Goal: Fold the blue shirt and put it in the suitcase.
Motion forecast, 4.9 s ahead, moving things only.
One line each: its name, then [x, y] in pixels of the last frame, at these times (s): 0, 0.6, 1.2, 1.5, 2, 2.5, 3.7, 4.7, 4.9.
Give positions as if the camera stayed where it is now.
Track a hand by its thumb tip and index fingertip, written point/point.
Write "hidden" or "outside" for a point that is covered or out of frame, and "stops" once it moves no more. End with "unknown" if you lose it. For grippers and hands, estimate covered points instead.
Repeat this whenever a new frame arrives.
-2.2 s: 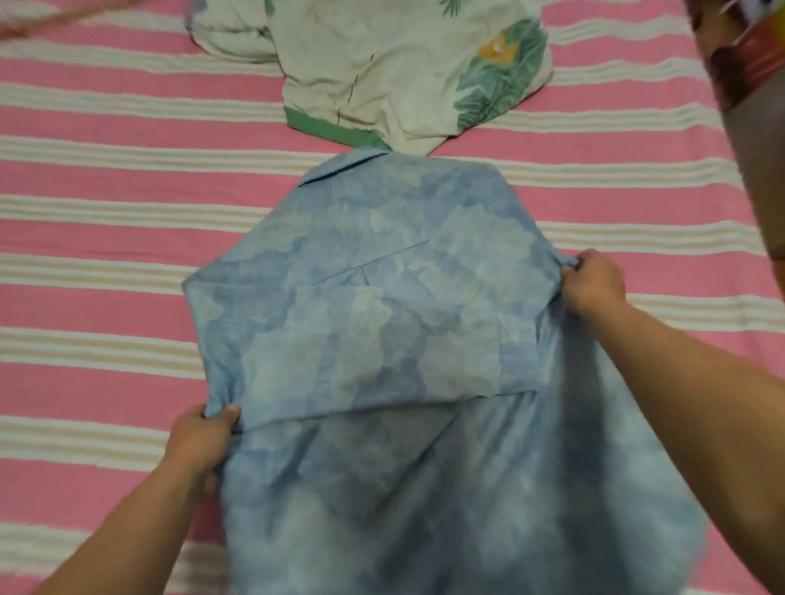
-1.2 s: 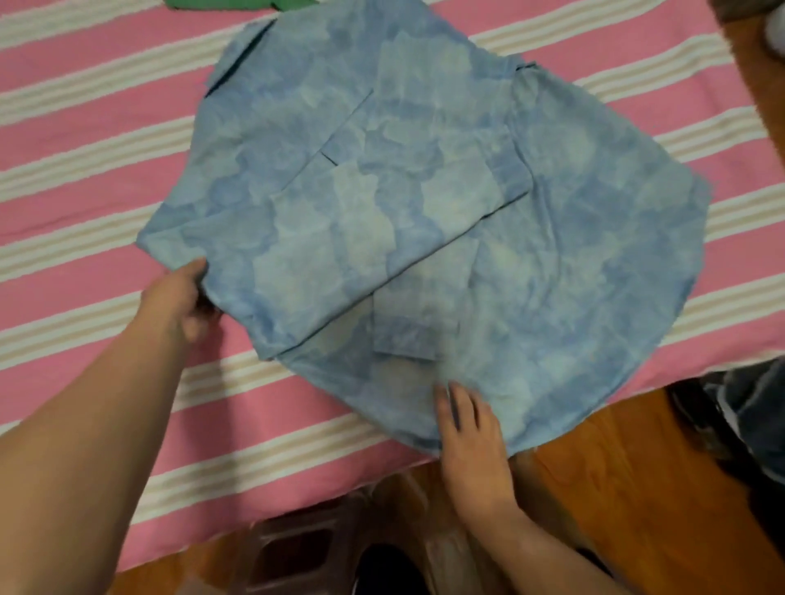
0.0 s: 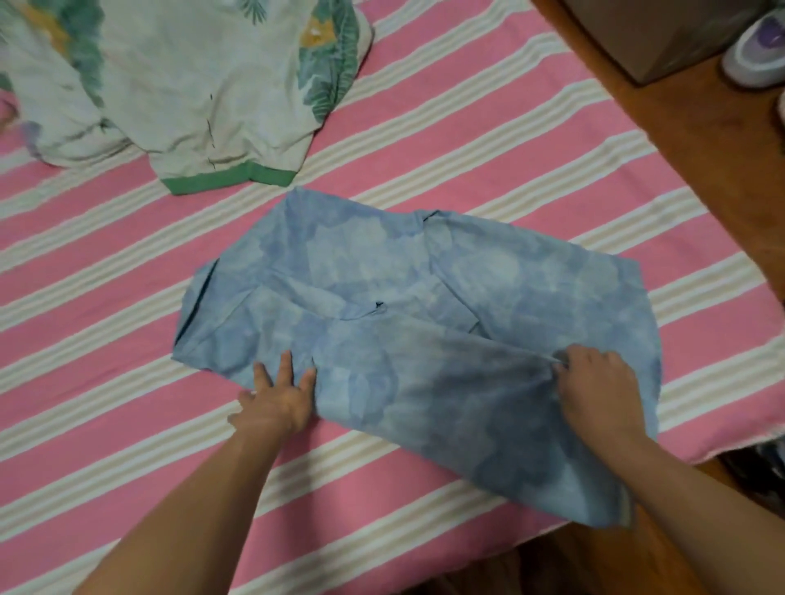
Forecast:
blue tie-dye shirt: [423, 343] [393, 333] [399, 341] [384, 339] [390, 394] [379, 375] [387, 365] [398, 341] [389, 333]
left hand: [312, 369]/[285, 353] [173, 359]/[176, 374] [274, 359]/[291, 316] [194, 443]/[201, 441] [211, 528]/[218, 526] [273, 580]/[291, 514] [207, 482]/[220, 474] [271, 317]/[276, 313] [291, 332]/[292, 306]
right hand: [562, 374]/[571, 377] [370, 329]/[372, 315] [418, 355]/[427, 357] [416, 495]/[422, 499] [382, 479]/[381, 469] [447, 293]/[457, 273] [451, 589]/[446, 524] [428, 534]/[464, 483] [485, 519]/[485, 480]

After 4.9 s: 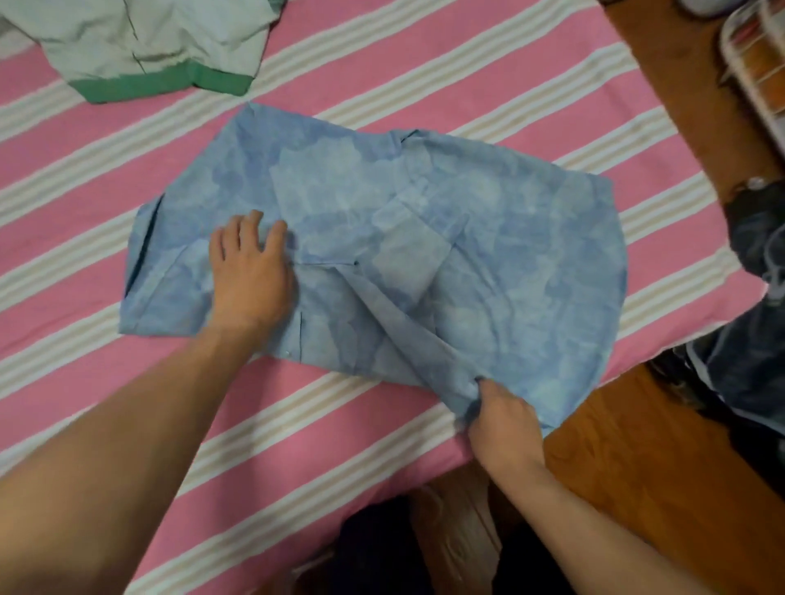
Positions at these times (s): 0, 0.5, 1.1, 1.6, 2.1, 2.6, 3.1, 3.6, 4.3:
blue tie-dye shirt: [386, 260] [385, 266] [402, 271] [388, 268] [377, 264] [389, 267] [416, 281] [443, 279] [434, 278]
left hand: [278, 265]/[275, 236] [323, 287]/[314, 261] [253, 268]/[234, 272] [339, 299]/[333, 262] [291, 309]/[281, 272] [153, 317]/[153, 325] [277, 494]/[278, 496] [304, 491]/[268, 504] [393, 390]/[369, 357]
right hand: [486, 425]/[483, 393] [477, 304]/[471, 280] [440, 304]/[439, 289] [508, 309]/[506, 303] [484, 327]/[498, 295] [516, 390]/[517, 395] [619, 267]/[632, 256] [490, 267]/[485, 248] [499, 267]/[492, 237]

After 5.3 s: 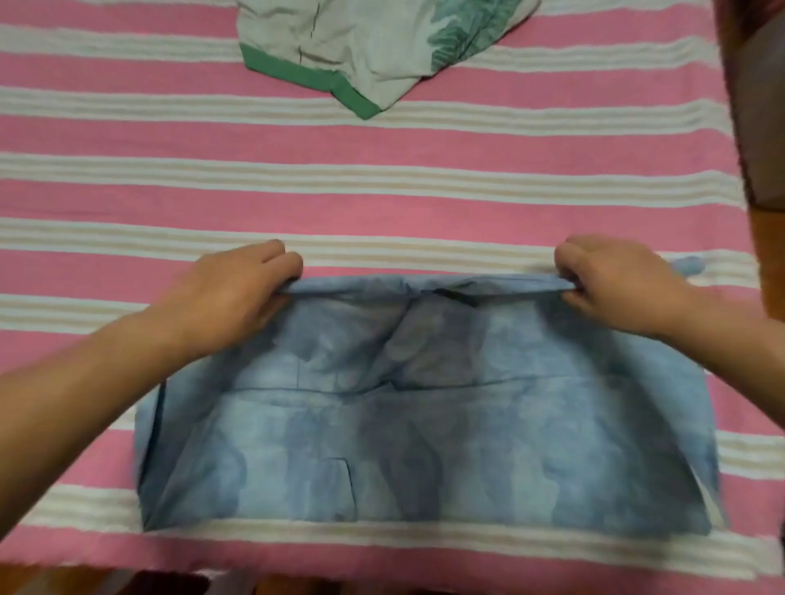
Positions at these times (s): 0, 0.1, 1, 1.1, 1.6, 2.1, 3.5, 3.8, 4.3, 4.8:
blue tie-dye shirt: [423, 399] [424, 418] [435, 441] [436, 437] [397, 427] [360, 433] [362, 429] [360, 428] [367, 426] [370, 429]
left hand: [282, 299]/[284, 285] [264, 356]/[272, 345] [189, 375]/[180, 386] [199, 354]/[203, 359] [309, 395]/[304, 352] [233, 403]/[218, 369] [141, 378]/[146, 400] [153, 456]/[142, 473] [256, 420]/[256, 369] [436, 439]/[438, 387]
right hand: [570, 289]/[574, 276] [593, 339]/[593, 330] [439, 406]/[432, 368] [409, 399]/[413, 353] [422, 383]/[434, 339] [322, 434]/[329, 374] [278, 441]/[265, 390] [268, 443]/[268, 390] [272, 453]/[268, 400] [452, 411]/[470, 370]

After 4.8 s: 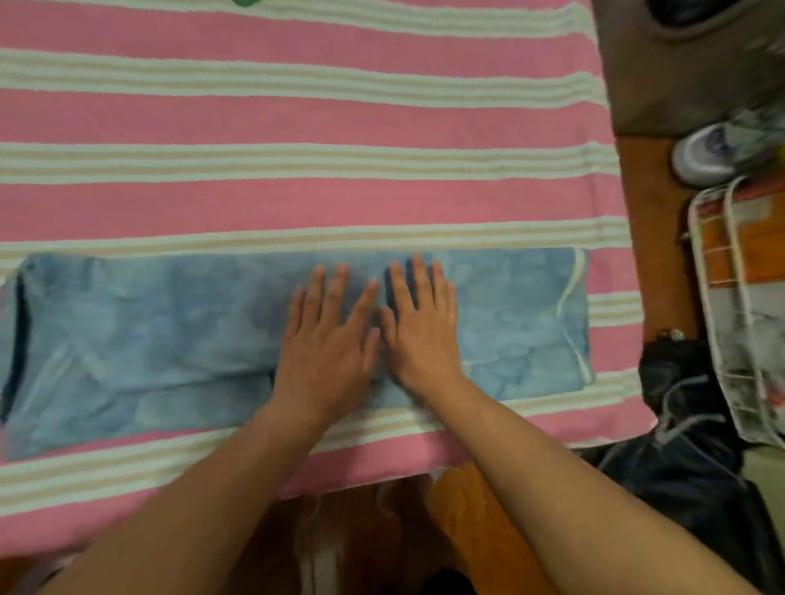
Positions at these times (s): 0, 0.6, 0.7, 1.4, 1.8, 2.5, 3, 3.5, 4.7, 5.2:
blue tie-dye shirt: [300, 337] [368, 333] [375, 334] [411, 294] [398, 279] [408, 284] [414, 284] [408, 285] [400, 272] [401, 270]
left hand: [368, 332]/[364, 286] [416, 394]/[394, 352] [355, 401]/[299, 401] [348, 266]/[334, 220] [360, 463]/[414, 447] [378, 419]/[384, 429] [400, 419]/[393, 384] [381, 454]/[398, 379] [420, 322]/[400, 284] [367, 391]/[372, 334]
right hand: [380, 308]/[393, 270] [517, 289]/[514, 250] [471, 285]/[462, 246] [490, 341]/[495, 328] [501, 441]/[465, 428] [493, 378]/[506, 398] [483, 330]/[494, 331] [499, 394]/[461, 336] [457, 312]/[454, 279] [442, 324]/[425, 273]

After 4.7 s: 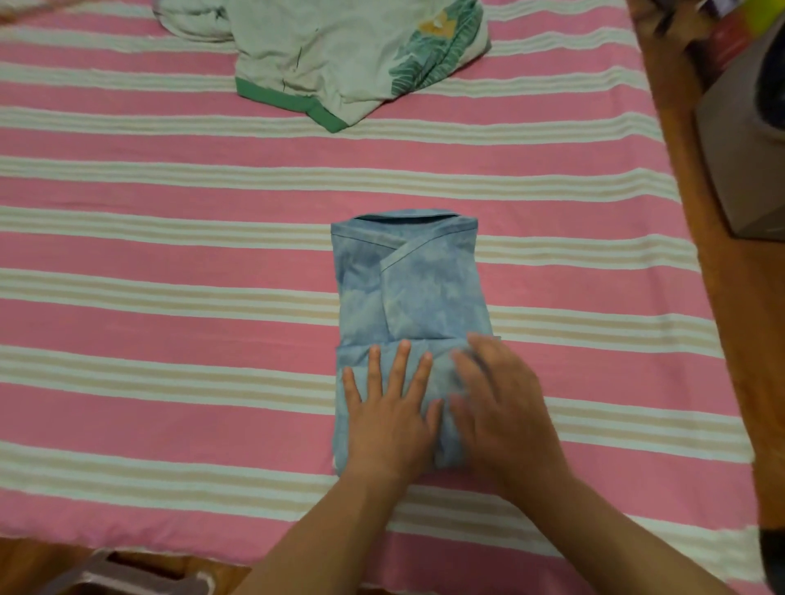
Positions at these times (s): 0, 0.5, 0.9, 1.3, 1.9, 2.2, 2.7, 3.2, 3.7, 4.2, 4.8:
blue tie-dye shirt: [411, 341] [417, 341] [420, 383] [422, 348] [420, 356] [419, 356] [367, 371] [351, 390] [348, 387] [334, 382] [331, 386]
left hand: [432, 400]/[419, 357] [362, 466]/[380, 404] [347, 444]/[371, 412] [361, 311]/[340, 287] [420, 365]/[407, 317] [423, 365]/[407, 316] [293, 338]/[320, 350] [273, 349]/[263, 344] [266, 340]/[261, 359] [254, 420]/[263, 438] [278, 445]/[278, 454]
right hand: [458, 390]/[460, 354] [446, 404]/[444, 349] [477, 379]/[455, 416] [485, 322]/[486, 339] [433, 323]/[460, 291] [454, 340]/[458, 348] [307, 404]/[330, 350] [394, 321]/[408, 288] [396, 323]/[404, 314] [343, 373]/[358, 327] [344, 372]/[362, 330]

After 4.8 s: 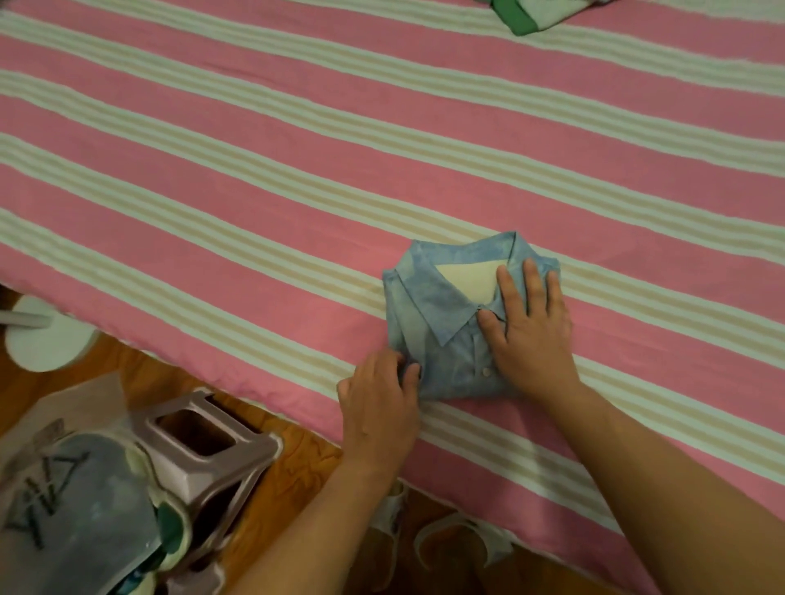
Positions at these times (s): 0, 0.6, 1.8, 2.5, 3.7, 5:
blue tie-dye shirt: [466, 321] [455, 347] [479, 323] outside outside outside
left hand: [407, 361]/[405, 369] [381, 364]/[388, 378] [416, 289]/[403, 294] outside outside outside
right hand: [483, 311]/[503, 273] [384, 288]/[385, 278] [524, 320]/[554, 282] outside outside outside

